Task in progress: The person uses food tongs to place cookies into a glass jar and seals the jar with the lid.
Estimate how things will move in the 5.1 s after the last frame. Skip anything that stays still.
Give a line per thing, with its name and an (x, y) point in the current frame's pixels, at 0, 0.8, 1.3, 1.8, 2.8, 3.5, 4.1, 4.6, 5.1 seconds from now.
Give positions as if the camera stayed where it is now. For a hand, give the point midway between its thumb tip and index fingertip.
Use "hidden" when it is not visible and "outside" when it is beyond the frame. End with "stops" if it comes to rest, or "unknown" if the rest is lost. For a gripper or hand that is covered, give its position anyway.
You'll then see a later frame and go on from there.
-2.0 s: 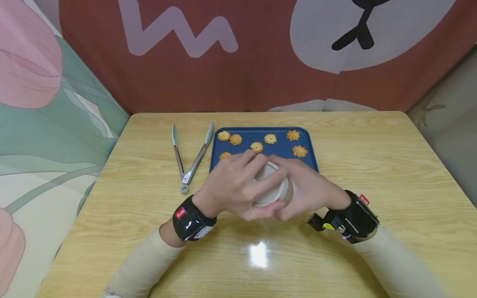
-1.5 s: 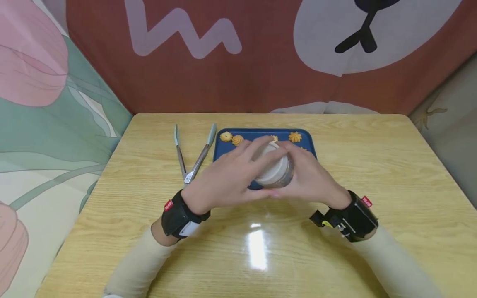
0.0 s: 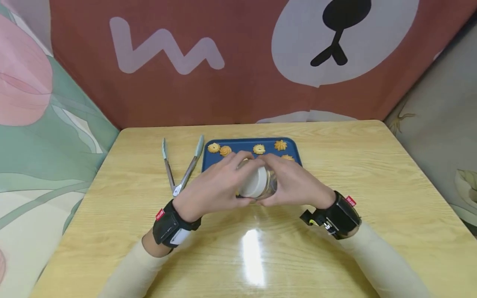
clear jar: (265, 182) (267, 178) (283, 155) (305, 141) (316, 142) stops
white jar lid: (251, 179) (250, 177) (247, 176) (264, 211) (256, 220) stops
left hand: (261, 184) (260, 176) (259, 176) (274, 209) (259, 223) (266, 216) (231, 157) (196, 144) (183, 158)
right hand: (257, 183) (260, 180) (277, 158) (300, 137) (315, 135) stops

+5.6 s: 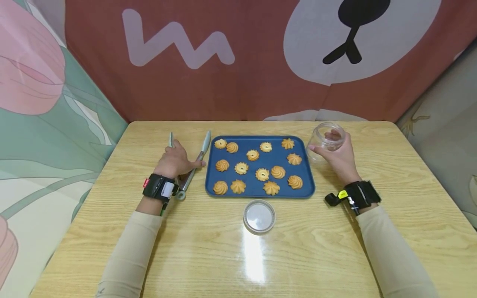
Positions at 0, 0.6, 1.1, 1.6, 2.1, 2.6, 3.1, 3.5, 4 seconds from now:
metal tongs with mint tips: (187, 164) (191, 144) (209, 142) (213, 171) (217, 173) (217, 174) (216, 174) (217, 173) (221, 171)
pale ring-shaped cookie: (241, 168) (241, 168) (241, 168) (241, 168) (241, 168) (241, 168) (242, 166) (242, 164) (247, 160)
left hand: (191, 153) (194, 140) (214, 139) (218, 170) (223, 178) (223, 177) (222, 176) (223, 176) (228, 173)

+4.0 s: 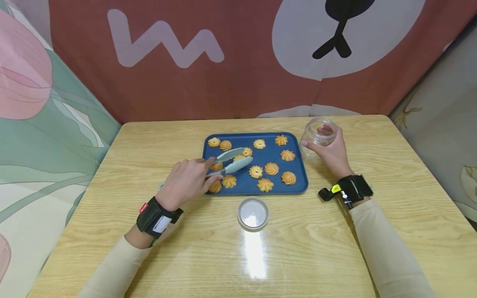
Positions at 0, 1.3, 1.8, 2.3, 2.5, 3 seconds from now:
metal tongs with mint tips: (211, 170) (244, 149) (260, 139) (274, 132) (280, 129) (290, 127)
pale ring-shaped cookie: (239, 158) (274, 138) (290, 129) (304, 124) (310, 121) (320, 121)
left hand: (220, 172) (253, 148) (270, 140) (283, 133) (290, 131) (299, 128)

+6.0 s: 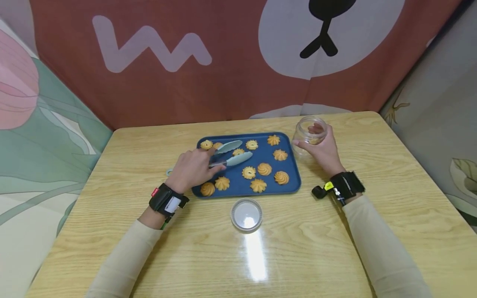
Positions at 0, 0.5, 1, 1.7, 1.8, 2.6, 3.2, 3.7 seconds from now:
metal tongs with mint tips: (212, 161) (211, 160) (210, 159) (215, 157) (215, 157) (229, 146) (246, 135) (262, 127)
golden swirl cookie: (238, 152) (238, 151) (237, 148) (243, 144) (244, 143) (259, 133) (277, 125) (295, 116)
left hand: (222, 160) (220, 161) (220, 159) (225, 156) (225, 155) (239, 145) (256, 138) (272, 127)

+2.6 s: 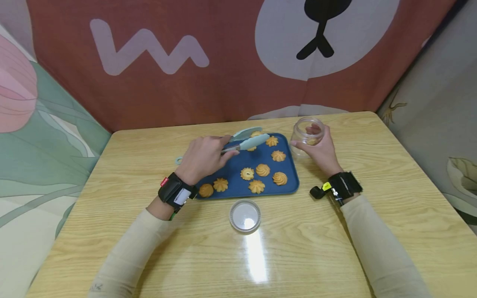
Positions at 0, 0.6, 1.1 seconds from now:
metal tongs with mint tips: (227, 147) (243, 136) (259, 128)
golden swirl cookie: (256, 134) (275, 126) (292, 117)
left hand: (237, 146) (253, 138) (270, 128)

